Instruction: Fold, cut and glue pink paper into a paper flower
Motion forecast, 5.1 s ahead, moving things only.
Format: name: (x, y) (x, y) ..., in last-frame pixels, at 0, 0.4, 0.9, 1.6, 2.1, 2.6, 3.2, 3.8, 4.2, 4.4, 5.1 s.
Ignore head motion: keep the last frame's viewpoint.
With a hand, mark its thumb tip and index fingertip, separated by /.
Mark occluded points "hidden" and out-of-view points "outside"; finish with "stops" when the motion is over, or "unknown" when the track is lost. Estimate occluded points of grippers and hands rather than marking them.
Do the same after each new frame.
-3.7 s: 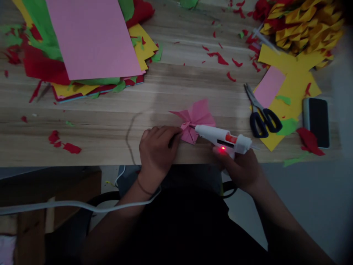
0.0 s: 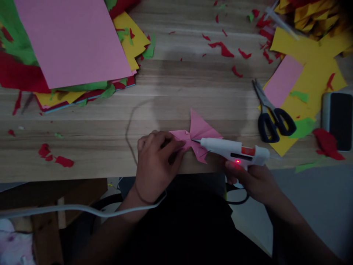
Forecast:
pink folded paper flower: (196, 135) (197, 136) (191, 149) (191, 152) (182, 157) (175, 156) (175, 158) (177, 154) stops
white hot glue gun: (237, 152) (238, 150) (236, 154) (236, 133) (214, 137) (213, 143) (195, 137) (205, 138) (194, 133) (191, 133) (196, 136)
left hand: (184, 148)/(185, 144) (177, 154)/(182, 138) (172, 149)/(169, 151) (175, 140)/(171, 131) (165, 136)/(167, 131) (164, 143)/(163, 132) (161, 139)/(158, 120) (162, 138)/(162, 130) stops
right hand: (224, 162)/(232, 178) (224, 161)/(228, 172) (224, 167)/(225, 174) (219, 151)/(229, 160) (204, 151)/(214, 160) (201, 156)/(196, 151) (187, 151)/(191, 151) (196, 151)/(198, 152) (189, 147)/(192, 147) (186, 147)/(192, 147) (188, 150)/(196, 150)

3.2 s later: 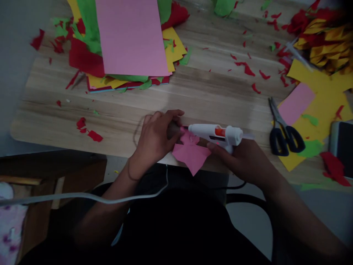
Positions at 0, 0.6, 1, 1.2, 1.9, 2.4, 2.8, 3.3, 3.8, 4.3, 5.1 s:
white hot glue gun: (216, 134) (223, 137) (215, 131) (212, 130) (216, 134) (220, 137) (223, 140) (226, 137) (228, 131) (218, 133) (215, 135)
left hand: (181, 132)/(183, 115) (182, 132)/(183, 125) (182, 132)/(183, 126) (182, 132)/(183, 125) (183, 132)/(183, 125) (183, 132)/(184, 125) (182, 132)/(185, 121) (183, 132)/(184, 125) stops
right hand: (207, 144)/(207, 148) (214, 147)/(213, 149) (209, 141)/(209, 144) (207, 140)/(209, 144) (208, 143)/(211, 147) (213, 146)/(216, 150) (216, 149)/(220, 156) (217, 145)/(219, 152) (218, 140)/(218, 147) (210, 142)/(209, 144) (208, 144)/(213, 152)

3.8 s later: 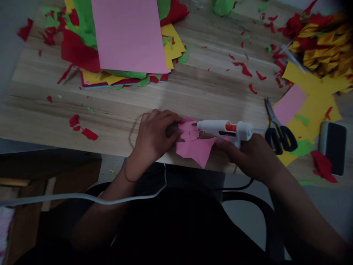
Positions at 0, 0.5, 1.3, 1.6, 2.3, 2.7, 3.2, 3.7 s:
white hot glue gun: (226, 130) (216, 132) (214, 134) (218, 136) (222, 133) (222, 134) (223, 134) (238, 136)
right hand: (216, 139)/(216, 146) (208, 141)/(207, 143) (206, 143)/(212, 151) (211, 145)/(216, 152) (213, 142)/(215, 149) (214, 144)/(217, 152) (213, 144)/(215, 150) (223, 146)/(228, 153)

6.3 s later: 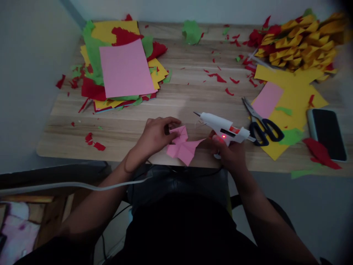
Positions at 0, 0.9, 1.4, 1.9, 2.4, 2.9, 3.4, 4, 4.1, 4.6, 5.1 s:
pink folded paper flower: (182, 145) (166, 117) (164, 115) (167, 111) (168, 112) (168, 118) (171, 120) (175, 116) (176, 117) (163, 110) hidden
white hot glue gun: (225, 129) (242, 128) (242, 127) (240, 130) (239, 130) (241, 129) (247, 124) (247, 123) (246, 124) (241, 124) (239, 127)
left hand: (177, 134)/(180, 126) (162, 106)/(156, 99) (159, 105)/(154, 100) (159, 106)/(158, 99) (161, 109)/(153, 93) (164, 112)/(162, 103) (165, 111)/(164, 102) (162, 106)/(164, 109) (163, 108)/(164, 108) (154, 119)/(150, 115) unknown
right hand: (212, 136)/(211, 139) (233, 137)/(222, 134) (234, 136)/(222, 133) (230, 139)/(221, 135) (229, 138)/(220, 135) (222, 142)/(222, 137) (227, 147)/(231, 123) (224, 147)/(232, 121) (224, 148)/(231, 121) (221, 146)/(225, 120) (217, 146)/(222, 122)

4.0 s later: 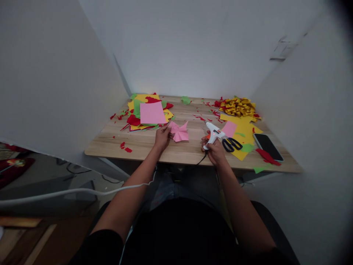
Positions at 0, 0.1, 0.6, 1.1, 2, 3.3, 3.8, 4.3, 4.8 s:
pink folded paper flower: (179, 132) (179, 132) (175, 124) (167, 115) (176, 142) (174, 137) (174, 137) (174, 134) (174, 133)
white hot glue gun: (214, 132) (214, 133) (212, 134) (211, 135) (203, 134) (183, 142) (183, 142) (194, 140) (197, 141)
left hand: (173, 126)/(173, 129) (173, 126)/(173, 129) (171, 127)/(167, 128) (169, 128)/(166, 129) (170, 144)/(167, 138) (171, 144)/(168, 142) (168, 144)/(168, 141) (162, 137)/(165, 140) (171, 141)/(169, 134)
right hand: (206, 147)/(208, 133) (206, 147)/(208, 133) (204, 146)/(205, 133) (202, 144)/(203, 134) (198, 137)/(196, 140) (178, 144)/(180, 148) (178, 144)/(183, 150) (185, 144)/(187, 147) unknown

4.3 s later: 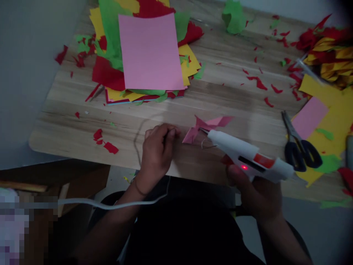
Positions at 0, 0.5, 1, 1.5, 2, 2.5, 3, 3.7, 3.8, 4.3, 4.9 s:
pink folded paper flower: (201, 127) (201, 123) (200, 122) (188, 121) (174, 121) (166, 120) (187, 124) (190, 125) stops
white hot glue gun: (248, 157) (252, 154) (255, 152) (248, 153) (245, 153) (243, 151) (230, 158) (223, 149) (223, 149) (223, 147) (239, 153)
left hand: (174, 131)/(179, 135) (192, 140)/(188, 122) (195, 141)/(191, 124) unknown

